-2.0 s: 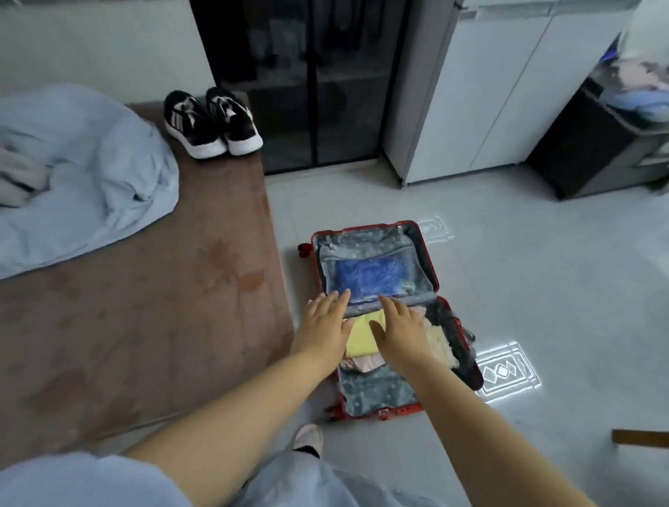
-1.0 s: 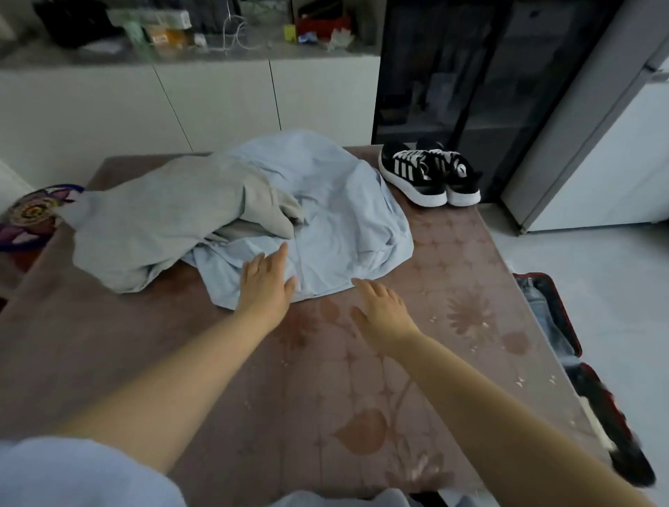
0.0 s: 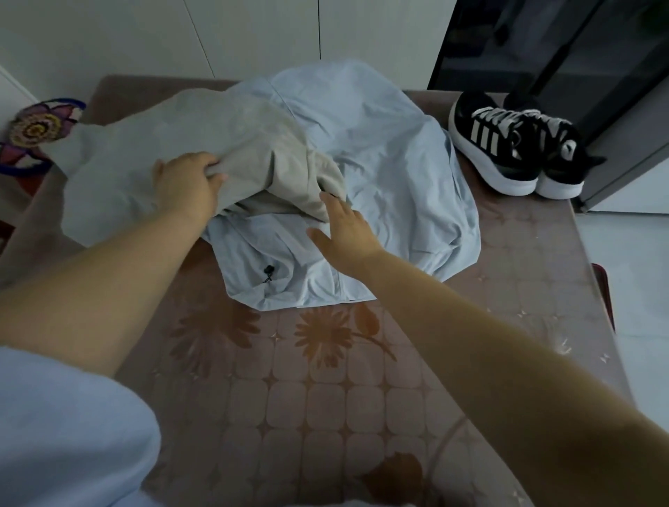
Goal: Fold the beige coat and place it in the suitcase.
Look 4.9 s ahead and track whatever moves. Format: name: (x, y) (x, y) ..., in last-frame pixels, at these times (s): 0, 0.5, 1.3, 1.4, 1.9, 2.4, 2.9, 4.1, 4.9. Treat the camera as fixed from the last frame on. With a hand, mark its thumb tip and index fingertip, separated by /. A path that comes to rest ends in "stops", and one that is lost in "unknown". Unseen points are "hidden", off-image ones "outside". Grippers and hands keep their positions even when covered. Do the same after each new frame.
beige coat: (199, 152) (249, 157) (334, 228) (342, 234) (340, 241) (382, 244) (406, 248) (409, 268) (406, 284)
left hand: (218, 168)/(209, 156) (234, 115)/(247, 109) (420, 340)/(410, 310) (377, 302)/(359, 263) (313, 245)/(274, 203) (283, 211)/(235, 170) (395, 255)/(362, 232) (387, 294)/(362, 281) (433, 270)/(417, 232)
right hand: (309, 227)/(323, 190) (351, 244)/(378, 198) (474, 293)/(487, 247) (504, 293)/(492, 255) (444, 272)/(449, 223) (552, 202)/(541, 182) (575, 296)/(586, 249) (565, 310)/(629, 273) (597, 389)/(656, 332)

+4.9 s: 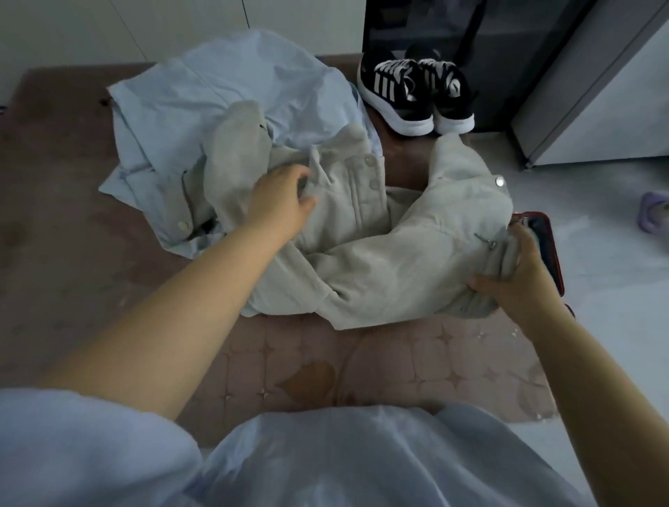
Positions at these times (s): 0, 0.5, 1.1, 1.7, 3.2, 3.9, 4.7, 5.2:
beige coat: (355, 246) (359, 259) (341, 263) (365, 210) (360, 166) (360, 186) (317, 230) (312, 230)
left hand: (316, 192)/(302, 162) (278, 183)/(268, 159) (229, 225)/(225, 212) (272, 112)/(256, 76) (150, 138)/(158, 140) (179, 184)/(123, 167) unknown
right hand: (466, 277)/(510, 222) (476, 297)/(491, 307) (355, 208)/(360, 210) (463, 159)/(469, 149) outside (301, 238)/(274, 182) (415, 138)/(435, 118) (355, 194)/(365, 148)

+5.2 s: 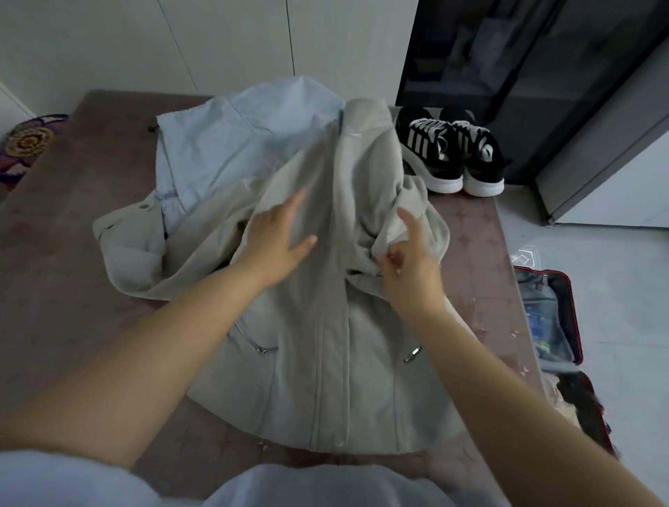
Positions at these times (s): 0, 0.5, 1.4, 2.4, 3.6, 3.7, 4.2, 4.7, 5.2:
beige coat: (334, 282) (339, 286) (341, 313) (347, 305) (353, 299) (355, 296) (357, 288) (294, 303) (312, 298)
left hand: (315, 235)/(299, 186) (318, 267)/(306, 216) (438, 230)/(449, 205) (434, 184)/(427, 168) (205, 253)/(174, 223) (177, 263)/(133, 233) (126, 243)/(122, 247) (179, 129)/(146, 57) (231, 211)/(236, 190)
right hand: (382, 253)/(397, 210) (451, 239)/(443, 221) (386, 353)/(353, 336) (548, 317)/(559, 302) (443, 287)/(476, 263) (398, 342)/(432, 290) (260, 439)/(276, 365) (242, 382)/(279, 325) (415, 263)/(429, 241)

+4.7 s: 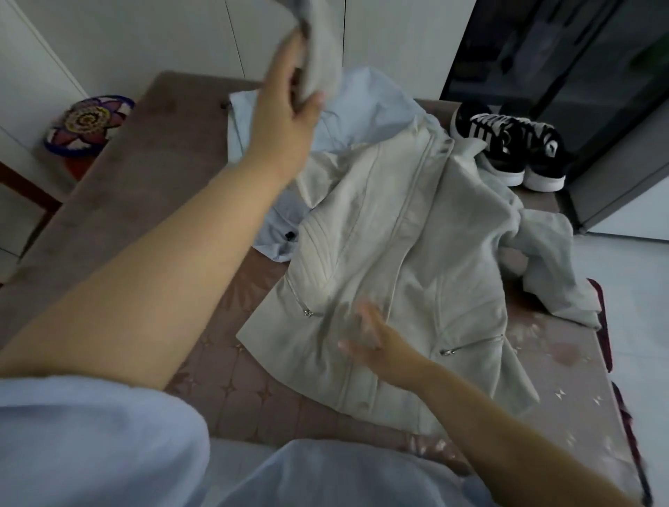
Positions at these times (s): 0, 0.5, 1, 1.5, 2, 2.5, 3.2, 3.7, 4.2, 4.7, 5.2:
beige coat: (395, 267) (394, 270) (394, 269) (375, 242) (367, 255) (378, 240) (400, 265) (373, 256) (378, 250) (384, 239) (380, 247)
left hand: (317, 97)/(300, 29) (320, 184)/(325, 165) (348, 154)/(336, 161) (299, 116)/(271, 101) (372, 216)/(371, 186) (489, 254)/(503, 215) (518, 210)/(460, 172) (394, 224)/(381, 213) (377, 203)/(360, 181) (317, 101)/(303, 118) (333, 152)/(315, 162)
right hand: (331, 341)/(356, 296) (499, 242)/(512, 222) (478, 274)/(463, 246) (483, 254)/(469, 214) (555, 296)/(592, 262) (576, 306)/(577, 288) (442, 299)/(431, 307) (519, 245)/(499, 219) (533, 225)/(529, 225) (563, 185)/(557, 193) (500, 223)/(526, 215)

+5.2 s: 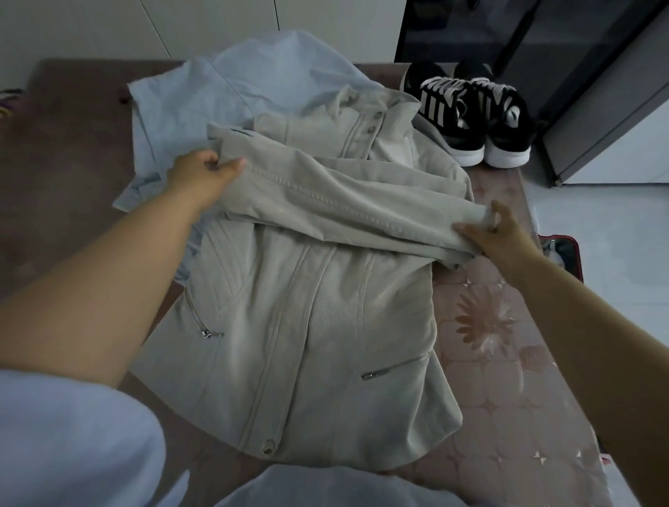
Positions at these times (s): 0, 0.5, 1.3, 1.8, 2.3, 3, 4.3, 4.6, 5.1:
beige coat: (319, 267) (323, 262) (321, 258) (324, 256) (354, 194) (352, 279) (350, 272) (325, 289) (403, 296)
left hand: (245, 156)/(228, 171) (228, 143)/(211, 154) (234, 154)/(195, 130) (256, 122)/(239, 136) (225, 136)/(219, 114) (268, 231)/(273, 203) (257, 210)/(246, 200) (239, 218)/(209, 222) (373, 244)/(373, 169)
right hand: (455, 220)/(486, 203) (477, 188)/(498, 188) (485, 182)/(486, 194) (444, 179)/(451, 187) (518, 174)/(524, 167) (420, 305)/(425, 258) (269, 377)/(264, 342) (295, 359)/(276, 330) (489, 332)/(484, 319)

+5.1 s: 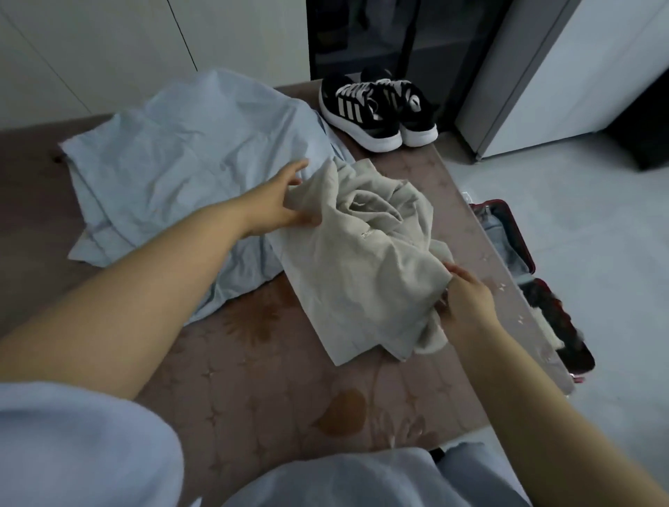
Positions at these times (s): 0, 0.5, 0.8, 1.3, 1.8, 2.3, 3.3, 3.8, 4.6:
beige coat: (361, 256) (383, 236) (395, 230) (391, 229) (383, 245) (413, 305) outside (594, 349) (538, 317)
left hand: (325, 220)/(310, 162) (344, 147)/(308, 156) (376, 124)/(371, 112) (376, 195)/(371, 166) (330, 191)/(308, 192) (360, 257)/(331, 254) (625, 284)/(596, 292) (537, 339)/(522, 352) (492, 311)/(491, 320)
right hand: (437, 269)/(432, 261) (442, 243)/(448, 255) (450, 231)/(456, 240) (390, 256)/(413, 222) (408, 280)/(438, 251) (474, 305)/(485, 297) outside (629, 335)/(608, 330) (504, 312)/(512, 301)

